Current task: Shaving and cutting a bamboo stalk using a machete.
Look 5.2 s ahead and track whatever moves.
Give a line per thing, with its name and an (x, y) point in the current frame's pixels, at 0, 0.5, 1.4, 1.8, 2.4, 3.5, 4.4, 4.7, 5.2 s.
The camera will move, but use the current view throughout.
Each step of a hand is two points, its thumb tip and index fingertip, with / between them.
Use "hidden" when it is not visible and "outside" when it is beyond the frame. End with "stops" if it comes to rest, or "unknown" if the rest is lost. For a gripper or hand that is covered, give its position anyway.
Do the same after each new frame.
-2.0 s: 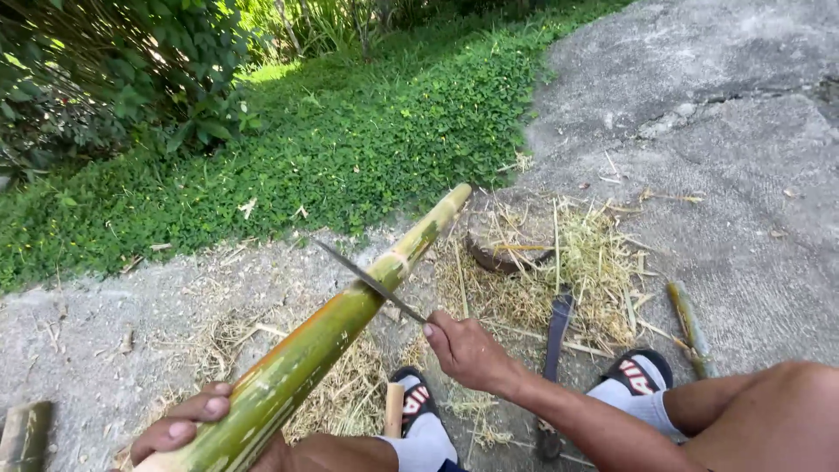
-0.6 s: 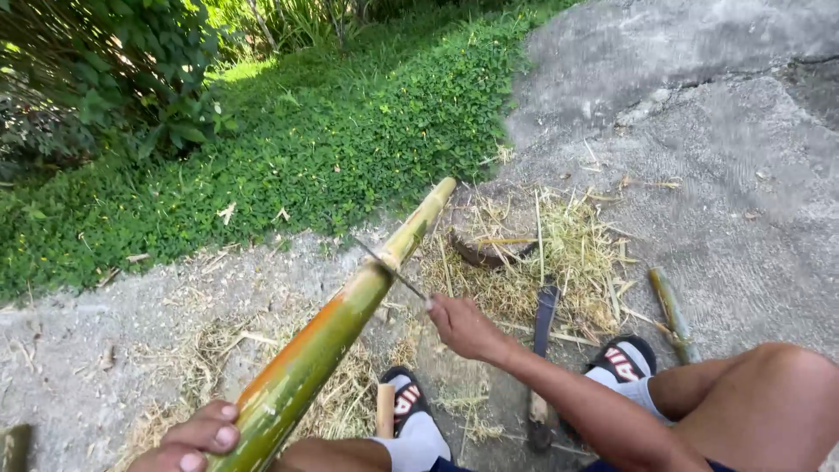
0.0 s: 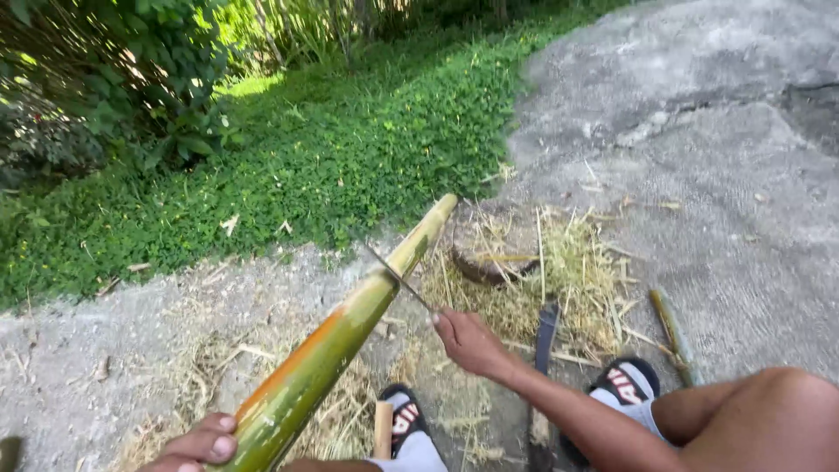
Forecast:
long green bamboo stalk: (343, 329) (337, 325) (329, 326) (322, 343) (326, 333) (324, 330) (320, 330) (317, 324) (314, 331)
slim pointed machete: (397, 277) (404, 255) (358, 293) (373, 301) (400, 265) (357, 294) (326, 323) (356, 296) (381, 273)
left hand: outside/(189, 467) outside/(185, 465) (154, 470)/(165, 456) outside/(175, 463) outside/(170, 455) outside (169, 461)/outside outside/(152, 444) outside
right hand: (438, 320)/(444, 343) (437, 307)/(445, 323) (427, 314)/(434, 330) (424, 332)/(430, 353) (437, 301)/(444, 324) (418, 324)/(428, 335) (408, 343)/(418, 356) (424, 317)/(426, 333) (418, 312)/(430, 336)

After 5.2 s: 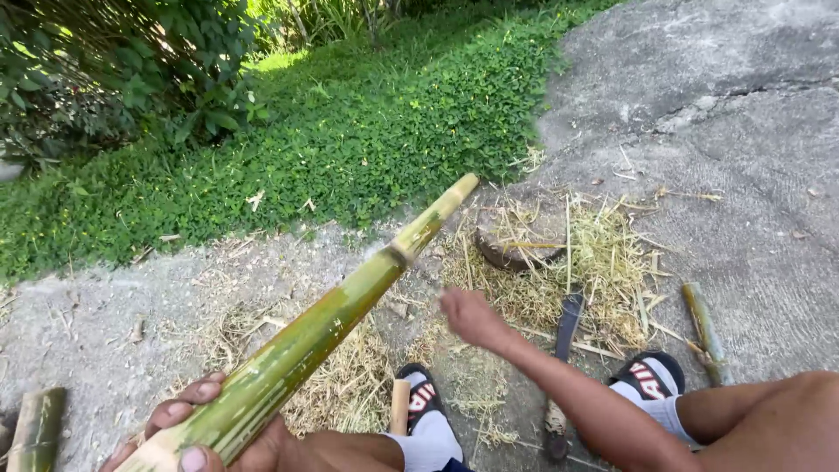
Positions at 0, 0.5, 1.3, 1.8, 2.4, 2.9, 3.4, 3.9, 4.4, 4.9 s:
slim pointed machete: (400, 260) (390, 272) (419, 235) (376, 280) (415, 238) (381, 267) (346, 297) (415, 257) (411, 245) (366, 281)
left hand: (182, 447)/(137, 451) (182, 438)/(133, 451) (184, 431)/(135, 447) (185, 414)/(131, 436) (197, 417)/(140, 437) (188, 418)/(139, 437) (189, 423)/(139, 440) (198, 421)/(145, 441) (194, 415)/(139, 435) (183, 415)/(129, 438)
right hand: (436, 300)/(447, 324) (442, 299)/(448, 322) (459, 279)/(461, 296) (427, 318)/(435, 336) (451, 281)/(454, 305) (432, 303)/(435, 323) (418, 325)/(428, 342) (445, 288)/(451, 308) (457, 289)/(457, 311) (430, 313)/(436, 333)

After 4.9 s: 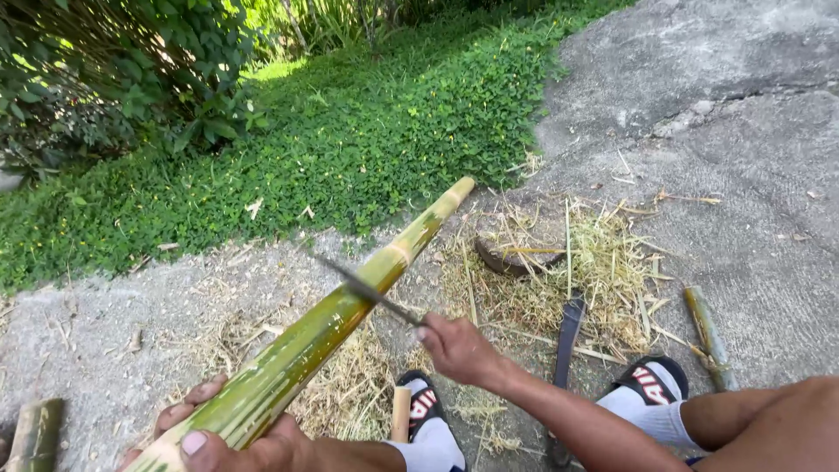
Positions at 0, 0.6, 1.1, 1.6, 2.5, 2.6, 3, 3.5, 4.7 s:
long green bamboo stalk: (332, 317) (330, 317) (331, 319) (334, 320) (308, 299) (293, 264) (309, 194) (386, 264) (383, 303)
slim pointed machete: (367, 288) (403, 262) (401, 272) (369, 302) (501, 298) (504, 304) (501, 287) (491, 280) (446, 250)
left hand: (183, 428)/(129, 452) (178, 429)/(130, 449) (179, 433)/(130, 459) (174, 441)/(148, 445) (41, 428)/(45, 408) (20, 332)/(8, 332) (167, 215)/(33, 258) (296, 356)/(192, 353) (252, 427)/(221, 406)
right hand: (431, 320)/(437, 341) (439, 304)/(441, 322) (438, 308)/(438, 327) (437, 323)/(440, 344) (501, 333)/(513, 314) (513, 349)/(521, 323) (511, 334)/(518, 308) (504, 330)/(498, 314) (484, 302)/(488, 300)

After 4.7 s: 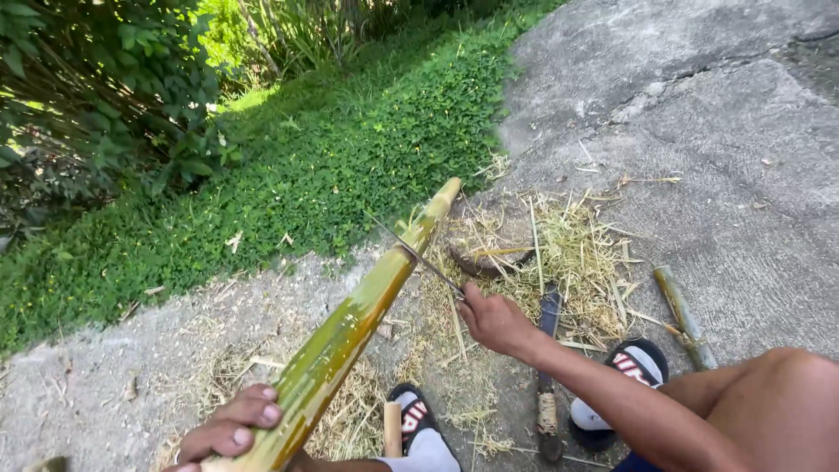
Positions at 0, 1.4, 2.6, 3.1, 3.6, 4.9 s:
long green bamboo stalk: (347, 323) (340, 316) (340, 323) (337, 321) (337, 319) (329, 319)
slim pointed machete: (417, 256) (399, 267) (431, 240) (410, 246) (397, 248) (420, 233)
left hand: (222, 463)/(191, 446) (192, 458)/(229, 437) (239, 456)/(173, 457) (240, 462)/(179, 450) (266, 443)/(229, 427) (233, 440)/(181, 445)
right hand: (460, 303)/(464, 301) (447, 312)/(450, 304) (457, 283)/(466, 286) (445, 291)/(455, 295) (443, 298)/(449, 295) (447, 278)/(455, 284)

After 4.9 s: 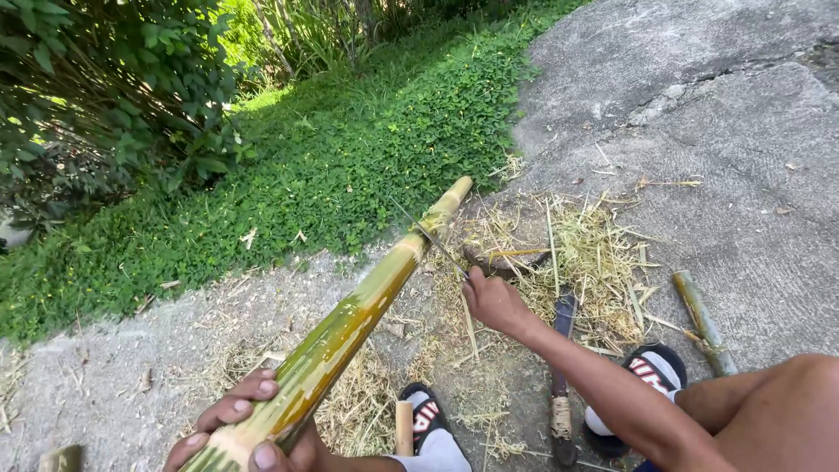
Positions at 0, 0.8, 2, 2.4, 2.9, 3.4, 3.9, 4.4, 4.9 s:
long green bamboo stalk: (349, 320) (345, 315) (347, 316) (347, 319) (344, 318) (345, 315) (347, 314) (341, 311) (334, 308)
slim pointed machete: (434, 241) (436, 238) (354, 312) (385, 292) (361, 308) (349, 317) (397, 274) (421, 245) (431, 229)
left hand: (253, 436)/(200, 440) (258, 444)/(203, 442) (230, 425)/(186, 436) (219, 439)/(175, 449) (216, 431)/(175, 443) (219, 430)/(171, 439) (209, 431)/(156, 446) (188, 449)/(150, 455) (194, 414)/(164, 415)
right hand: (460, 287)/(467, 293) (468, 282)/(474, 286) (428, 351)/(430, 342) (431, 336)/(435, 334) (428, 350)/(428, 336) (419, 356)/(422, 337) (438, 319)/(443, 316) (449, 299)/(453, 303) (455, 286)/(461, 285)

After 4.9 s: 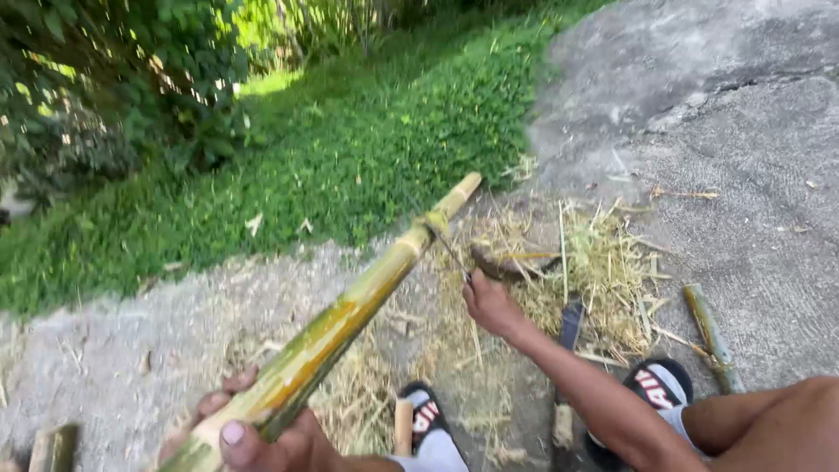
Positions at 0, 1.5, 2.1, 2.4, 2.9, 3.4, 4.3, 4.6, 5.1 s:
long green bamboo stalk: (345, 315) (339, 301) (328, 321) (287, 315) (326, 346) (345, 335) (363, 334) (363, 324) (355, 327)
slim pointed machete: (438, 237) (402, 265) (419, 292) (538, 330) (516, 325) (463, 315) (375, 307) (358, 324) (350, 322)
left hand: (205, 419)/(173, 418) (224, 411)/(191, 416) (206, 418)/(185, 408) (183, 390)/(104, 435) (185, 471)/(114, 456) outside/(162, 454) (279, 466)/(223, 458) (245, 471)/(214, 455) (259, 437)/(209, 445)
right hand: (461, 295)/(467, 294) (444, 323)/(447, 315) (456, 347)/(464, 335) (541, 370)/(549, 364) (533, 360)/(531, 350) (498, 375)/(493, 368) (439, 364)/(441, 374) (430, 361)/(431, 364) (428, 356)/(428, 361)

